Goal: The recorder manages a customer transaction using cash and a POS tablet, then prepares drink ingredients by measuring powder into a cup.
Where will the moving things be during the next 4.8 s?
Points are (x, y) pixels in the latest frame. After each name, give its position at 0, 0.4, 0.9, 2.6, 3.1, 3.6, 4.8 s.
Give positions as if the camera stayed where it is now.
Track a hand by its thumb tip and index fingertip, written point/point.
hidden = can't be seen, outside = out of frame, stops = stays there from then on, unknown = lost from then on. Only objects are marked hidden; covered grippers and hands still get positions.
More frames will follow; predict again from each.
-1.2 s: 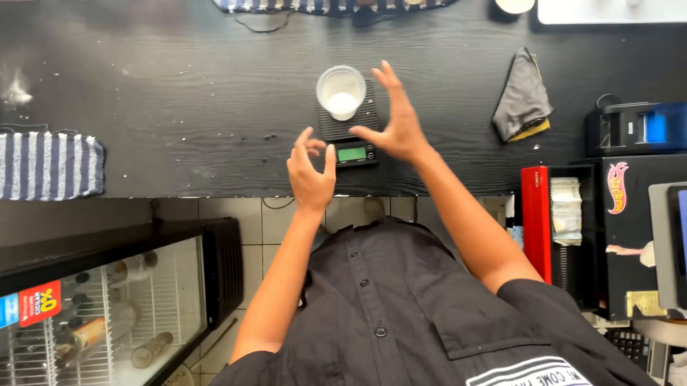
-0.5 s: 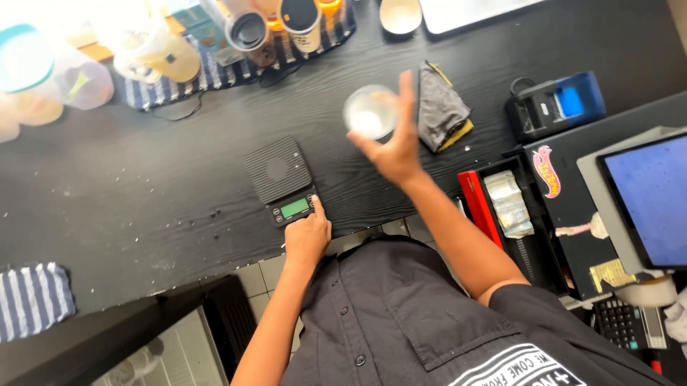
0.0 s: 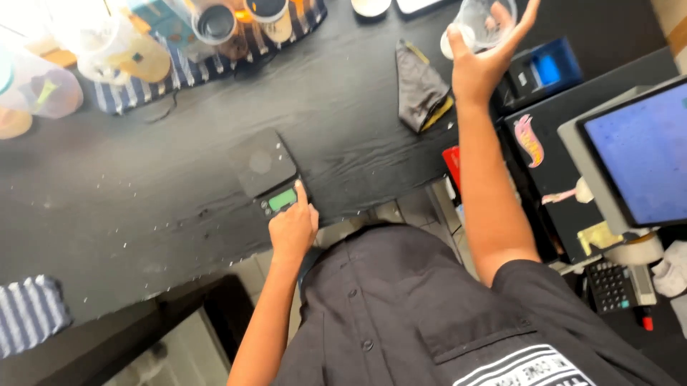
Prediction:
clear plastic cup with white powder: (480, 26) (510, 148) (505, 343) hidden outside outside outside
printed cup with dark top: (270, 15) hidden hidden outside outside (608, 302) outside
left hand: (307, 205)/(295, 180) (317, 198)/(304, 175) (399, 284)/(414, 252) (327, 18)/(270, 7) outside (592, 276)/(551, 260) outside
right hand: (458, 34)/(538, 3) (481, 156)/(568, 125) (462, 333)/(546, 334) unknown

